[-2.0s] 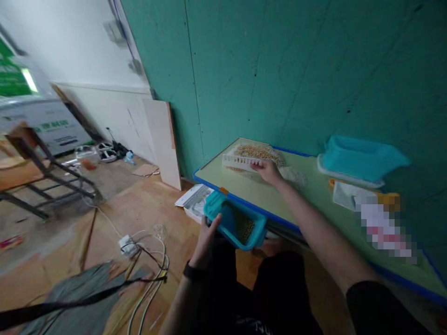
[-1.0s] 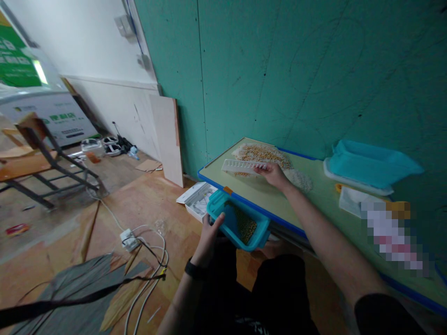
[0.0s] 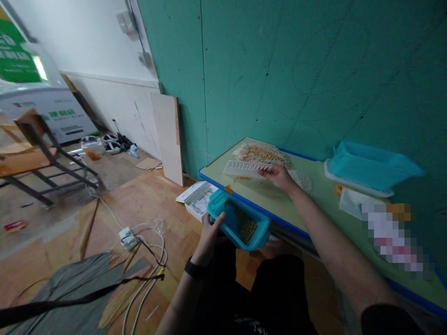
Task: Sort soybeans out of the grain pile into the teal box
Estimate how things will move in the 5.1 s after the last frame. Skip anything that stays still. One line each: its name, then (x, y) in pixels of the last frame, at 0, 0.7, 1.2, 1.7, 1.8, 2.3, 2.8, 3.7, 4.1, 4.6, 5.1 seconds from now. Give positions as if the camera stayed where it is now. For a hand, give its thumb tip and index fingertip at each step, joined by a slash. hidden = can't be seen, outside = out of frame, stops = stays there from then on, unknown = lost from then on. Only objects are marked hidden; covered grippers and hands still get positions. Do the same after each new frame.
small teal plastic box: (239, 221) (228, 216) (227, 215) (227, 216) (227, 216) (227, 216) (232, 218) (238, 222) stops
white slotted plastic scraper: (247, 169) (252, 171) (252, 173) (250, 174) (249, 175) (245, 178) (257, 179) (271, 175) (269, 177) stops
left hand: (225, 210)/(217, 208) (212, 205)/(210, 205) (211, 205)/(209, 204) (211, 205)/(209, 205) (211, 205)/(209, 205) (212, 204)/(210, 204) (215, 206)/(214, 206) (224, 209)/(217, 209) stops
right hand: (253, 171)/(257, 171) (257, 176)/(261, 183) (257, 177)/(259, 182) (256, 179)/(257, 182) (255, 179)/(256, 181) (252, 182)/(253, 183) (266, 184)/(267, 187) (278, 178)/(280, 183) (278, 181)/(278, 184) (276, 180)/(279, 184) (274, 182)/(276, 184)

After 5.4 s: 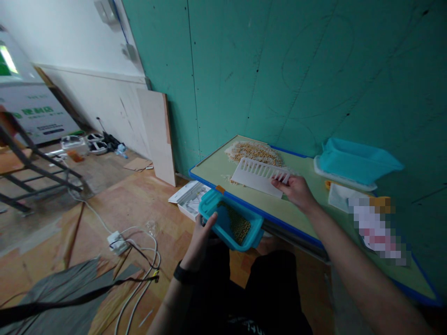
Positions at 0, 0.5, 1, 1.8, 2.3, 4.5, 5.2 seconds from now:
small teal plastic box: (231, 221) (231, 220) (231, 220) (231, 220) hidden hidden (218, 213)
white slotted plastic scraper: (260, 177) (260, 178) (259, 180) (257, 184) (263, 177) (253, 194) (245, 173)
right hand: (267, 180)/(269, 183) (266, 181)/(270, 184) (267, 183)/(269, 184) (265, 189)/(267, 190) (271, 181)/(272, 181) (264, 205)/(255, 201) (253, 180)/(255, 186)

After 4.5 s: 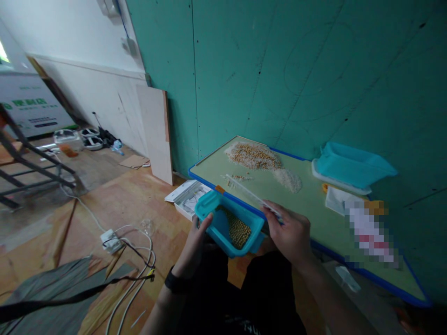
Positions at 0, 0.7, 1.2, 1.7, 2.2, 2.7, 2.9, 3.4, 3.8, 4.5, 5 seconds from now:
white slotted plastic scraper: (253, 195) (245, 174) (247, 175) (244, 178) (238, 177) (236, 175) (236, 176) (232, 175) (230, 177) (228, 184) (255, 165)
right hand: (263, 206)/(255, 202) (252, 181)/(254, 187) (253, 182)/(256, 190) (250, 184)/(254, 192) (244, 183)/(247, 189) (242, 181)/(244, 188) (243, 181)/(245, 188) (238, 181)/(241, 189) (236, 182)/(238, 189) (235, 192)/(235, 196) (261, 168)/(264, 170)

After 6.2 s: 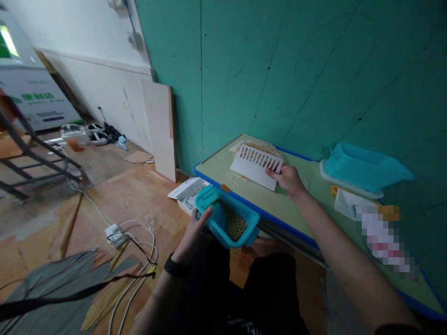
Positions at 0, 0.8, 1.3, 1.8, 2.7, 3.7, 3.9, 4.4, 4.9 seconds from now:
white slotted plastic scraper: (256, 167) (253, 168) (250, 170) (246, 173) (273, 187) (269, 188) stops
right hand: (261, 168)/(264, 169) (259, 170)/(263, 173) (255, 173)/(258, 173) (252, 176)/(257, 178) (281, 191)/(283, 191) (279, 191)/(280, 193) stops

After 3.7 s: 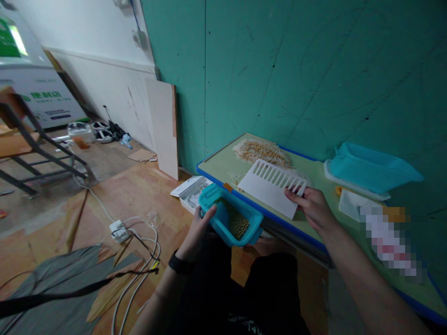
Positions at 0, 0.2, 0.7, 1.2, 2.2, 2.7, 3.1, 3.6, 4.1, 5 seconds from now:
white slotted plastic scraper: (272, 187) (271, 188) (270, 189) (270, 189) (270, 183) (264, 184) (262, 186) (260, 187) (265, 192) (258, 194)
right hand: (282, 190)/(283, 192) (282, 190)/(283, 193) (281, 191)/(281, 193) (281, 192)/(281, 193) (275, 187)/(279, 191) (270, 186)/(273, 189) (268, 187)/(271, 190) (265, 191)/(268, 194) (271, 197)/(272, 201) (265, 202)/(267, 210)

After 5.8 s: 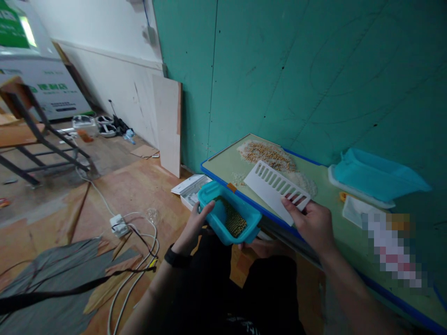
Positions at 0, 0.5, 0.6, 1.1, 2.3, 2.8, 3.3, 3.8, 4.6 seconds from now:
white slotted plastic scraper: (277, 192) (271, 192) (271, 192) (270, 193) (267, 188) (262, 188) (258, 186) (263, 181) (257, 184)
right hand: (282, 198)/(283, 206) (277, 198)/(277, 203) (276, 199)/(276, 203) (276, 200)/(276, 205) (273, 194)/(272, 199) (268, 194)/(269, 200) (266, 190)/(266, 199) (269, 187)/(269, 193) (265, 189)/(267, 196)

